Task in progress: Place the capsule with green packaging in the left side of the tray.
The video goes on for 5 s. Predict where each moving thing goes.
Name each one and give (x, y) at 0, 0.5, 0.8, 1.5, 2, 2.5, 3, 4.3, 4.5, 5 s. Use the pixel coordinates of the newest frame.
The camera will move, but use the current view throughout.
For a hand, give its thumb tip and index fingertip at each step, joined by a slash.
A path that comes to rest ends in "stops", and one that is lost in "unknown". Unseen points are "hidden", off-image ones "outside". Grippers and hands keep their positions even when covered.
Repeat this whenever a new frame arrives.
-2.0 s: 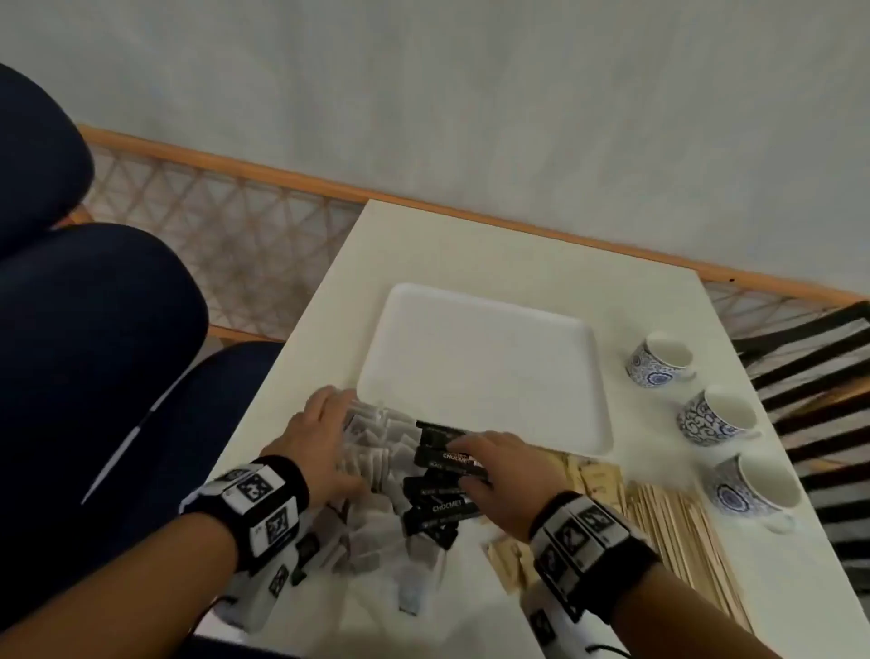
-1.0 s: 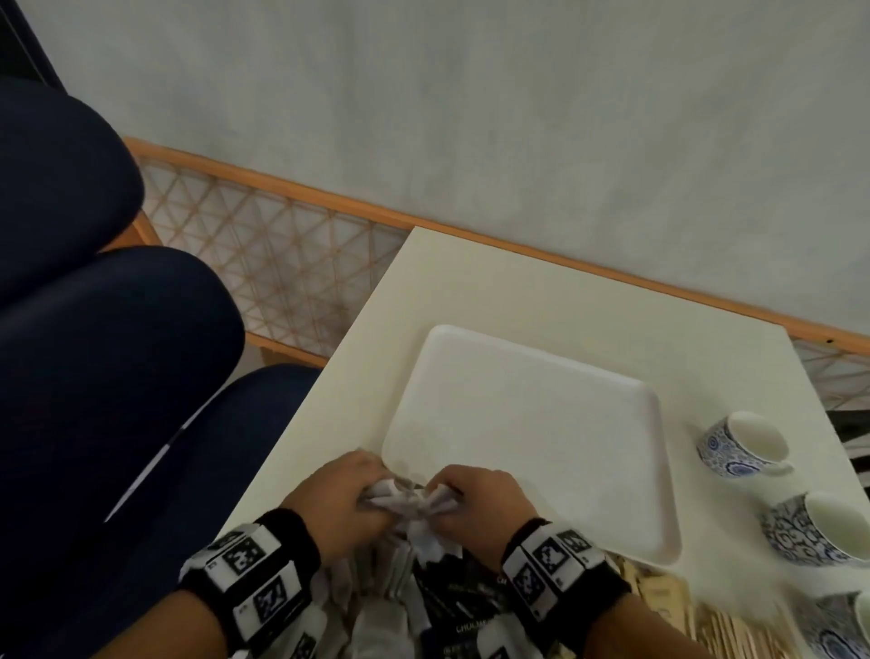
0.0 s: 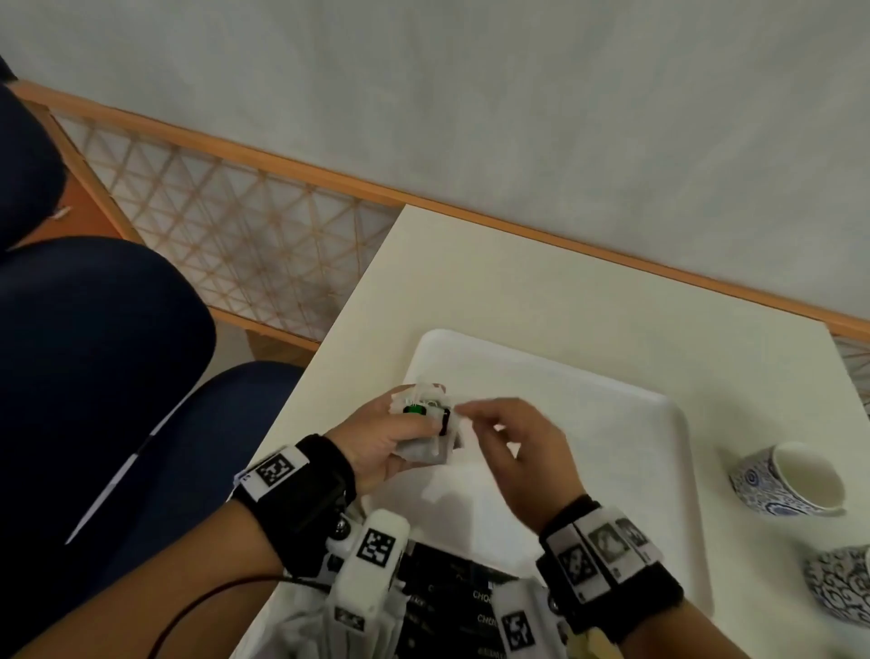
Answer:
bunch of white tea bags: (426, 423) (434, 423) (442, 408) (444, 378) (412, 374) (403, 345) (423, 347) (405, 326) (415, 330) (413, 331)
green-tagged tea bag: hidden hidden hidden hidden (484, 368) (448, 330) (449, 312) stops
left hand: (447, 425)/(452, 397) (458, 441)/(459, 400) (458, 433)/(463, 390) (446, 389)/(455, 361) (433, 382)/(430, 355) (411, 360)/(411, 330) (434, 361)/(432, 331) (412, 339)/(410, 311) (422, 343)/(420, 314) (430, 347)/(427, 321)
right hand: (477, 422)/(456, 409) (469, 400)/(467, 393) (462, 395)/(464, 387) (477, 371)/(476, 351) (490, 365)/(481, 360) (459, 324)/(450, 317) (458, 321)/(449, 319) (488, 324)/(481, 322) (491, 327)/(484, 324) (452, 328)/(449, 321)

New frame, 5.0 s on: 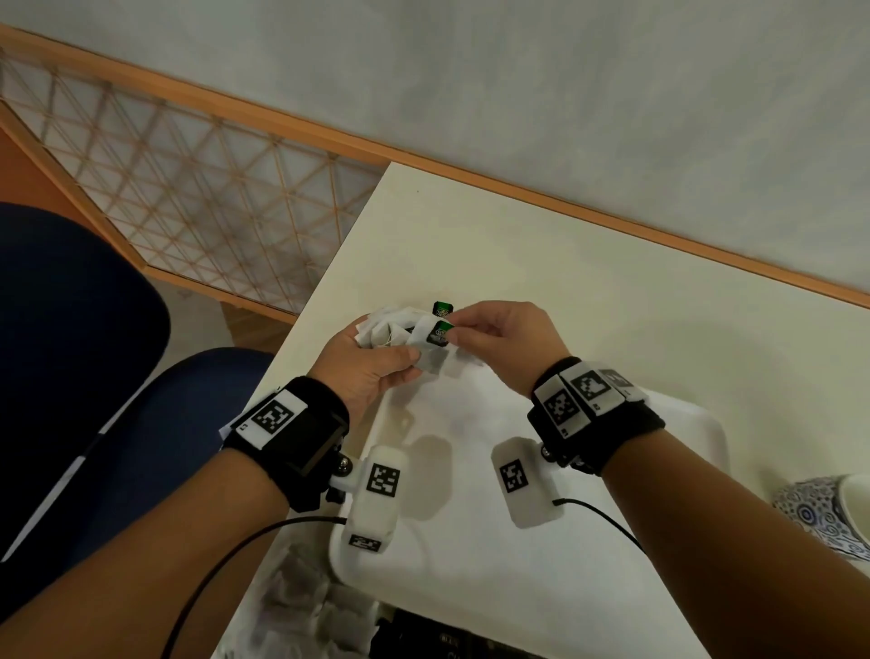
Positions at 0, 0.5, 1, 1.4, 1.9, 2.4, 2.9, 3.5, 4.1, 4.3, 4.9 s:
bunch of white tea bags: (397, 333) (346, 335) (398, 339) (420, 351) (414, 353) (414, 342) (398, 341) (413, 348) (403, 344) (403, 348) (398, 338)
green-tagged tea bag: hidden hidden hidden hidden hidden hidden (470, 361) (442, 376) (469, 355) (466, 357) hidden
left hand: (418, 352)/(415, 317) (360, 325)/(361, 307) (410, 335)/(413, 320) (407, 315)/(437, 330) (433, 358)/(437, 334) (437, 367)/(437, 344) (424, 348)/(421, 336) (444, 376)/(441, 341) (408, 344)/(415, 332) (408, 349)/(415, 339) (407, 336)/(417, 322)
right hand: (447, 330)/(442, 319) (443, 325)/(437, 319) (427, 330)/(430, 311) (421, 370)/(433, 333) (443, 362)/(442, 328) (430, 364)/(443, 330) (471, 345)/(478, 348) (455, 356)/(448, 328) (481, 341)/(479, 337) (480, 343)/(476, 337) (453, 362)/(450, 316)

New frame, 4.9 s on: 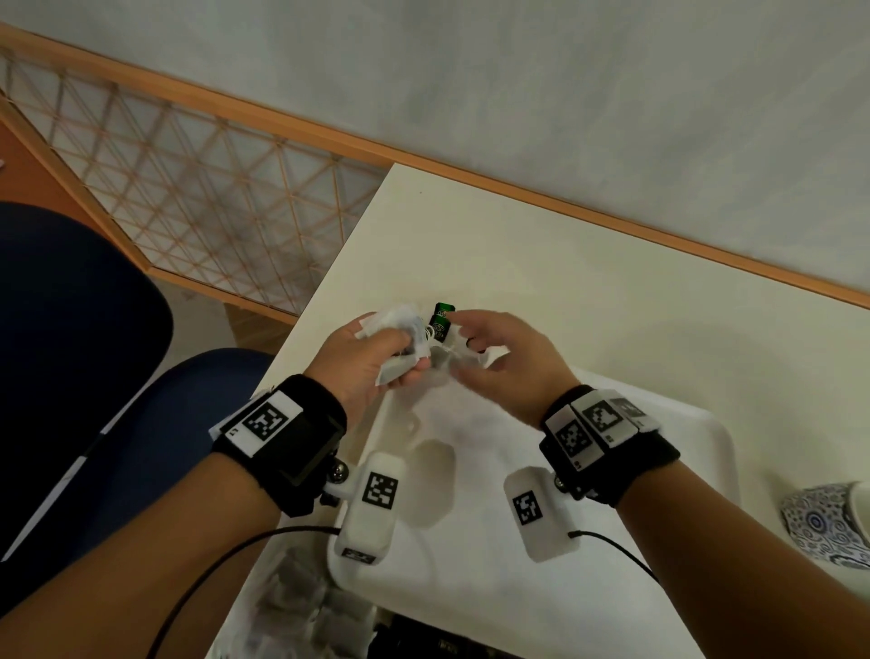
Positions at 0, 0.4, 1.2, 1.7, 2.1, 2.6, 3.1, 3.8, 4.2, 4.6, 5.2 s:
bunch of white tea bags: (397, 340) (383, 344) (384, 348) (408, 353) (391, 348) (395, 344) (407, 345) (406, 365) (389, 357) (405, 363) (390, 395)
green-tagged tea bag: (464, 349) (457, 357) (432, 352) (431, 351) (430, 350) (430, 350) (430, 350) (430, 350) (430, 350) (430, 350) hidden
green-tagged tea bag: hidden hidden hidden (455, 345) (463, 362) (468, 355) (472, 364) (468, 376) hidden hidden hidden
green-tagged tea bag: hidden hidden hidden hidden hidden hidden hidden (433, 350) (473, 376) (471, 371) (466, 387)
left hand: (406, 337)/(416, 323) (394, 340)/(403, 334) (390, 346)/(397, 333) (413, 357)/(420, 328) (386, 353)/(389, 322) (401, 353)/(394, 321) (404, 357)/(406, 319) (408, 364)/(408, 333) (379, 366)/(391, 331) (398, 364)/(402, 339) (400, 358)/(416, 365)
right hand: (452, 364)/(450, 317) (466, 349)/(451, 333) (441, 331)/(429, 317) (463, 340)/(450, 318) (490, 367)/(465, 341) (477, 348)/(470, 334) (476, 339)/(460, 334) (460, 342)/(447, 337) (481, 355)/(467, 349) (480, 345)/(469, 326) (448, 339)/(436, 334)

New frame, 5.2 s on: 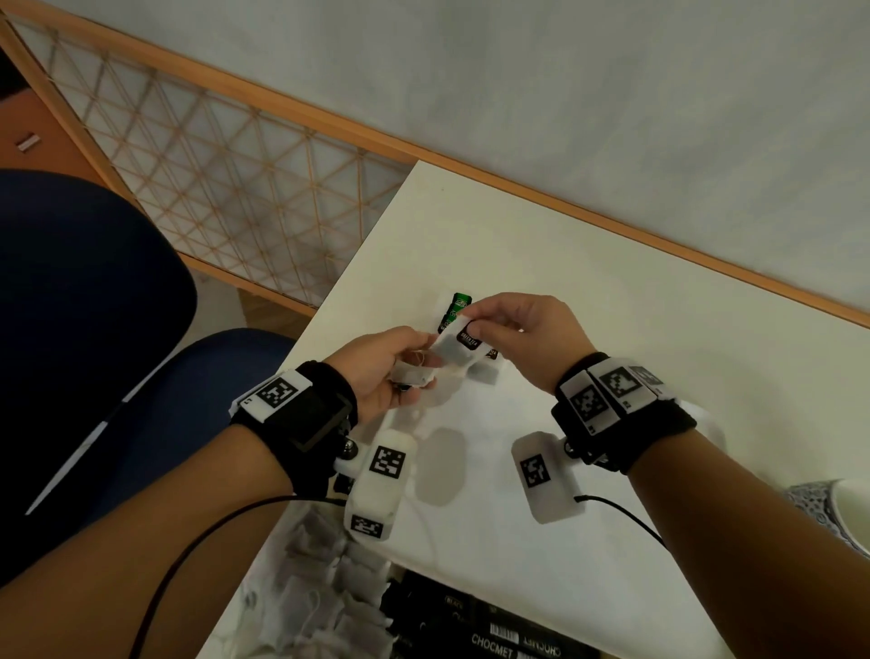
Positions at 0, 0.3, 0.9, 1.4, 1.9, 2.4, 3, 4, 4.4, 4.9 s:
green-tagged tea bag: (459, 344) (447, 363) (445, 344) stops
green-tagged tea bag: hidden (383, 344) (409, 345) (446, 347) (453, 353) (466, 373) (482, 364) (486, 349) stops
left hand: (423, 338)/(438, 346) (370, 348)/(383, 313) (393, 348)/(409, 312) (440, 345)/(447, 314) (443, 335)/(430, 322) (412, 339)/(417, 326) (431, 353)/(439, 343) (359, 411)/(364, 405) (307, 629)/(322, 496) (326, 627)/(332, 558)
right hand: (470, 323)/(459, 317) (451, 342)/(438, 338) (450, 319)/(441, 304) (450, 339)/(444, 330) (454, 365)/(445, 330) (478, 361)/(462, 359) (472, 330)/(464, 321) (469, 478)/(443, 473) (371, 625)/(371, 556) (335, 646)/(352, 580)

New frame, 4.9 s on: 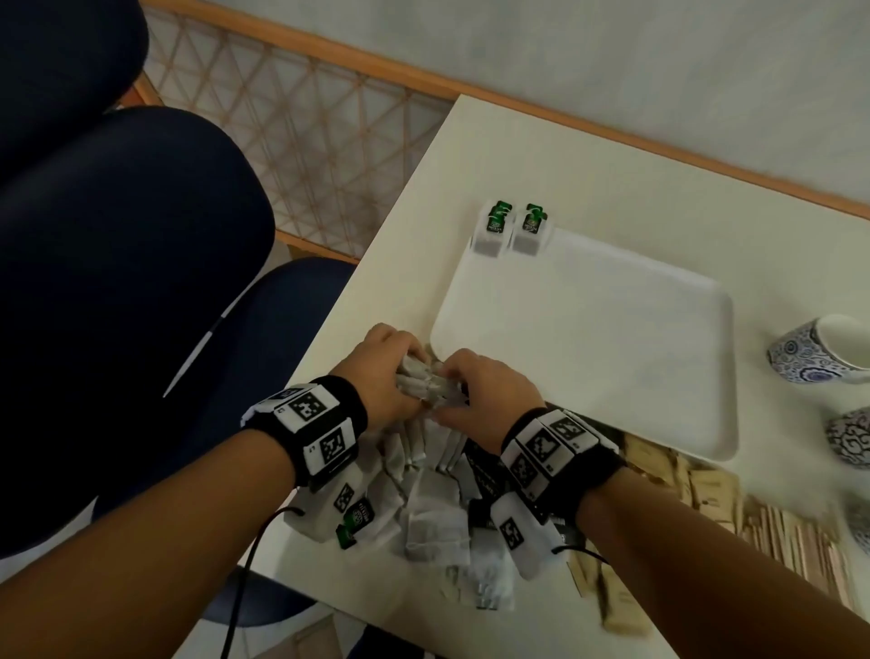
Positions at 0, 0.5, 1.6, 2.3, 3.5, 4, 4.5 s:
bunch of white tea bags: (430, 383) (423, 365) (469, 357) (429, 259) (477, 233) (453, 228) (458, 233)
green-tagged tea bag: hidden hidden (531, 362) (515, 282) hidden (529, 219) (529, 219)
green-tagged tea bag: hidden hidden hidden hidden (502, 237) (521, 258) (504, 248)
left hand: (425, 400)/(425, 360) (427, 355)/(443, 338) (493, 361)/(488, 324) (437, 258)/(443, 239) (494, 237)/(493, 222) (469, 231)/(467, 217) (473, 236)/(473, 223)
right hand: (432, 410)/(440, 376) (504, 346)/(501, 321) (532, 342)/(529, 334) (528, 276)/(518, 276) (504, 231)/(504, 214) (536, 248)/(527, 246) (518, 245)/(516, 238)

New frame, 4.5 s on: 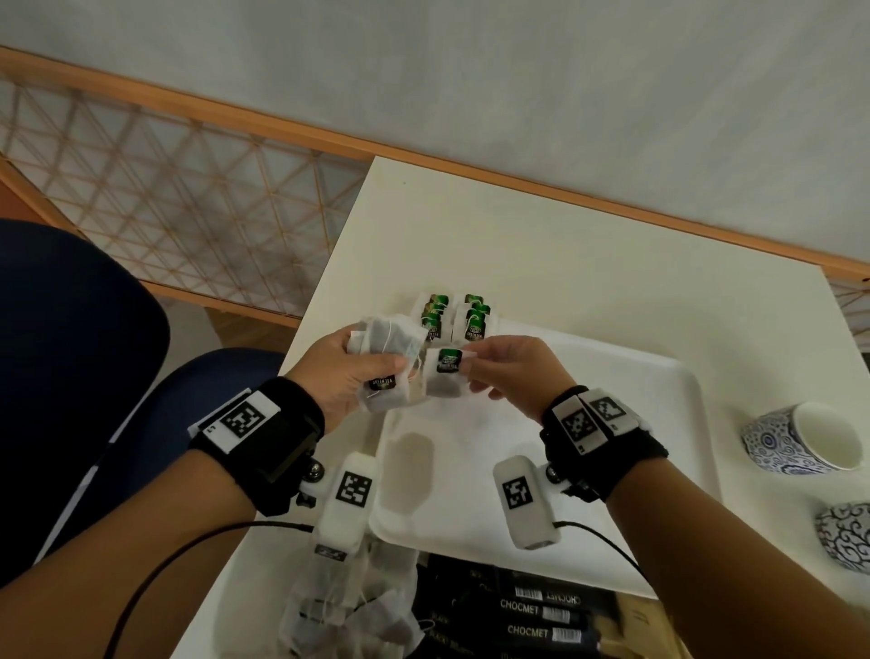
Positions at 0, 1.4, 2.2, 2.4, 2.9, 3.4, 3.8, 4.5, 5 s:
bunch of white tea bags: (387, 359) (385, 351) (391, 342) (387, 341) (387, 340) (394, 347) (351, 335) (402, 336) (375, 326)
green-tagged tea bag: (446, 371) (494, 380) (480, 374) (477, 373) (467, 351) hidden hidden hidden (470, 343)
green-tagged tea bag: hidden hidden hidden hidden hidden hidden hidden (402, 373) (467, 374)
left hand: (406, 365)/(404, 340) (409, 356)/(404, 332) (410, 351)/(405, 328) (406, 349)/(402, 328) (407, 348)/(405, 326) (409, 352)/(408, 328) (369, 338)/(365, 318) (419, 341)/(415, 323) (380, 333)/(386, 317)
right hand: (462, 365)/(458, 359) (507, 369)/(491, 356) (497, 351)/(482, 353) (487, 351)/(461, 353) (473, 333)/(453, 298) (441, 346)/(425, 304) (436, 342)/(419, 310) (401, 379)/(432, 311) (475, 364)/(467, 364)

